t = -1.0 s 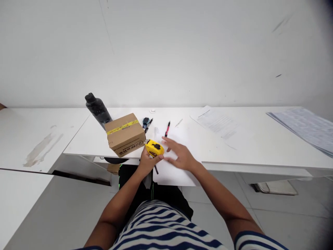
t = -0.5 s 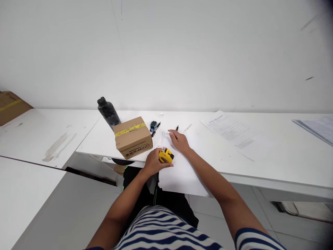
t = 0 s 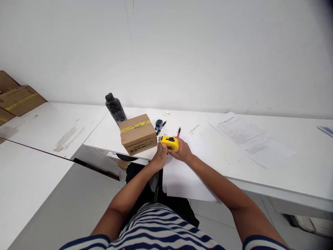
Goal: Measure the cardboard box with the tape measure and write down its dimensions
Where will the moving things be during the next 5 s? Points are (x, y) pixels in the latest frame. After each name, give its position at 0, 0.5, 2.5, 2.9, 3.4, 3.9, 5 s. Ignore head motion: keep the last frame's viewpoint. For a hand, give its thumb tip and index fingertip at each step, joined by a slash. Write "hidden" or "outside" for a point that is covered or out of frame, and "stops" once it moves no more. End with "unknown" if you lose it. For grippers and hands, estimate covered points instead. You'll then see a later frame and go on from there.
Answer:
yellow tape measure: (170, 143) (178, 134) (164, 120) stops
red and black pen: (179, 132) (179, 132) (179, 132) (179, 132) (179, 132) (172, 132) (174, 136)
left hand: (169, 145)/(169, 142) (150, 135)/(142, 121) (133, 120)/(131, 121) (133, 120)/(132, 121) (133, 120)/(132, 121) stops
right hand: (166, 151)/(169, 138) (174, 139)/(181, 130) (165, 126)/(165, 111) (165, 126)/(166, 111) (182, 126)/(178, 120) (177, 131)/(176, 129) (167, 136)/(168, 142)

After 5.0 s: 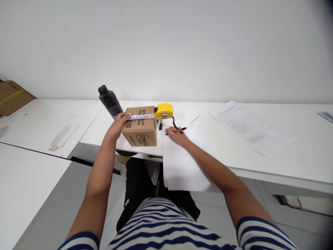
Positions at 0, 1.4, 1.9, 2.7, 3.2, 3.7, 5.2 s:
right hand: (166, 129)/(168, 136) (167, 129)/(171, 136) (168, 129)/(171, 137) (168, 130)/(170, 137) (169, 127)/(169, 135) (171, 126)/(171, 124) (183, 124)/(180, 120)

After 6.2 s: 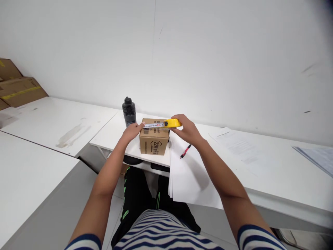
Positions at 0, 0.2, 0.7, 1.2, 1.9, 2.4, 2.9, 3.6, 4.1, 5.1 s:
small cardboard box: (155, 137) (155, 137) (155, 137) (155, 137) (153, 133) (141, 140) (143, 144) (149, 137) (157, 136) (157, 141)
yellow tape measure: (173, 123) (173, 128) (152, 142) (151, 140) (181, 134) (146, 122) (131, 129) (180, 130) (181, 129) (152, 126)
left hand: (146, 123)/(139, 131) (143, 116)/(135, 123) (160, 116)/(157, 117) (161, 117)/(156, 123) (156, 141)/(151, 120) (125, 143)/(123, 132) (132, 138)/(127, 131) (138, 134)/(134, 128) (147, 134)/(142, 129) (147, 134)/(143, 128)
right hand: (171, 128)/(171, 119) (169, 134)/(172, 124) (149, 140)/(150, 132) (145, 136)/(149, 130) (186, 133)/(191, 125) (144, 122)/(145, 116) (131, 132)/(122, 125) (179, 133)/(175, 125) (181, 134)/(179, 120) (156, 132)/(152, 119)

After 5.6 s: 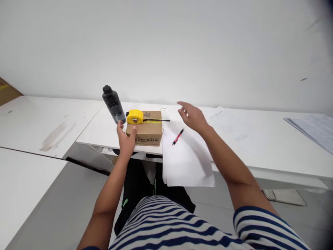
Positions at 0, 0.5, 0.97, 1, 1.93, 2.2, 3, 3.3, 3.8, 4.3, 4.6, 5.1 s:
yellow tape measure: (135, 117) (131, 123) (140, 113) (140, 112) (142, 112) (142, 112) (142, 112) (142, 112) (142, 112) (142, 112) (141, 112) (163, 126)
red and black pen: (178, 137) (180, 126) (186, 129) (185, 129) (180, 131) (181, 130) (181, 130) (182, 130) (182, 130) (185, 131) (178, 132) (179, 138)
left hand: (132, 128)/(120, 120) (153, 137)/(144, 124) (145, 116)/(146, 111) (145, 115)/(146, 110) (172, 152)/(173, 144) (172, 151)/(173, 144) (171, 151)/(172, 144) (171, 151)/(173, 144) (171, 151)/(172, 144) (162, 135)/(160, 125) (146, 117)/(143, 106) (163, 134)/(154, 110)
right hand: (178, 111)/(175, 103) (184, 128)/(180, 125) (175, 126)/(175, 127) (174, 125)/(174, 128) (170, 130)/(173, 138) (169, 131)/(173, 138) (170, 131)/(173, 138) (171, 130)/(174, 138) (172, 130)/(175, 138) (174, 128)/(173, 132) (182, 130)/(179, 124) (157, 131)/(160, 117)

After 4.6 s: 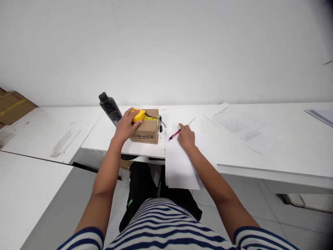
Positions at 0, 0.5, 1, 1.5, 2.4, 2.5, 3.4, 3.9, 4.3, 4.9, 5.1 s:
small cardboard box: (145, 126) (145, 126) (145, 126) (145, 126) (145, 126) (145, 126) (145, 126) (145, 126) (138, 125) (143, 141) (146, 139)
yellow tape measure: (138, 115) (156, 130) (160, 128) (181, 115) (167, 117) (166, 118) (140, 135) (146, 133) (169, 120) (127, 124) (127, 124)
left hand: (141, 121)/(138, 110) (153, 140)/(142, 116) (145, 139)/(148, 132) (114, 122)/(115, 119) (125, 125)/(125, 119) (124, 126)/(125, 119) (145, 109)/(142, 113) (143, 106)/(146, 113) (140, 136)/(134, 117) (125, 147)/(117, 133) (127, 139)/(120, 127)
right hand: (182, 131)/(179, 124) (149, 136)/(153, 121) (153, 132)/(157, 123) (177, 123)/(181, 106) (163, 123)/(165, 109) (164, 125)/(166, 113) (129, 142)/(133, 127) (140, 141)/(141, 124) (165, 122)/(176, 114) (121, 132)/(120, 116) (121, 132)/(118, 113)

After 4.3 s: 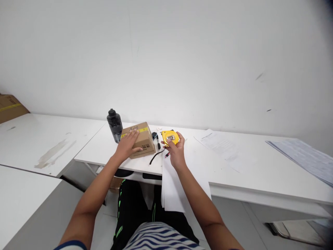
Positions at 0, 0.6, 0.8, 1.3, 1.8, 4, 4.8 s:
small cardboard box: (139, 140) (138, 158) (141, 156) (144, 156) (144, 151) (138, 146) (142, 150)
yellow tape measure: (170, 138) (132, 138) (131, 138) (137, 138) (169, 142) (165, 135) (169, 135)
left hand: (143, 149)/(139, 132) (130, 158)/(122, 145) (133, 151)/(126, 140) (131, 150)/(129, 141) (131, 148)/(130, 140) (130, 146)/(128, 135) (129, 149)/(127, 140)
right hand: (168, 138)/(176, 133) (129, 143)/(130, 130) (129, 144)/(129, 127) (135, 144)/(136, 132) (165, 148)/(169, 137) (163, 143)/(163, 130) (164, 138)/(170, 130)

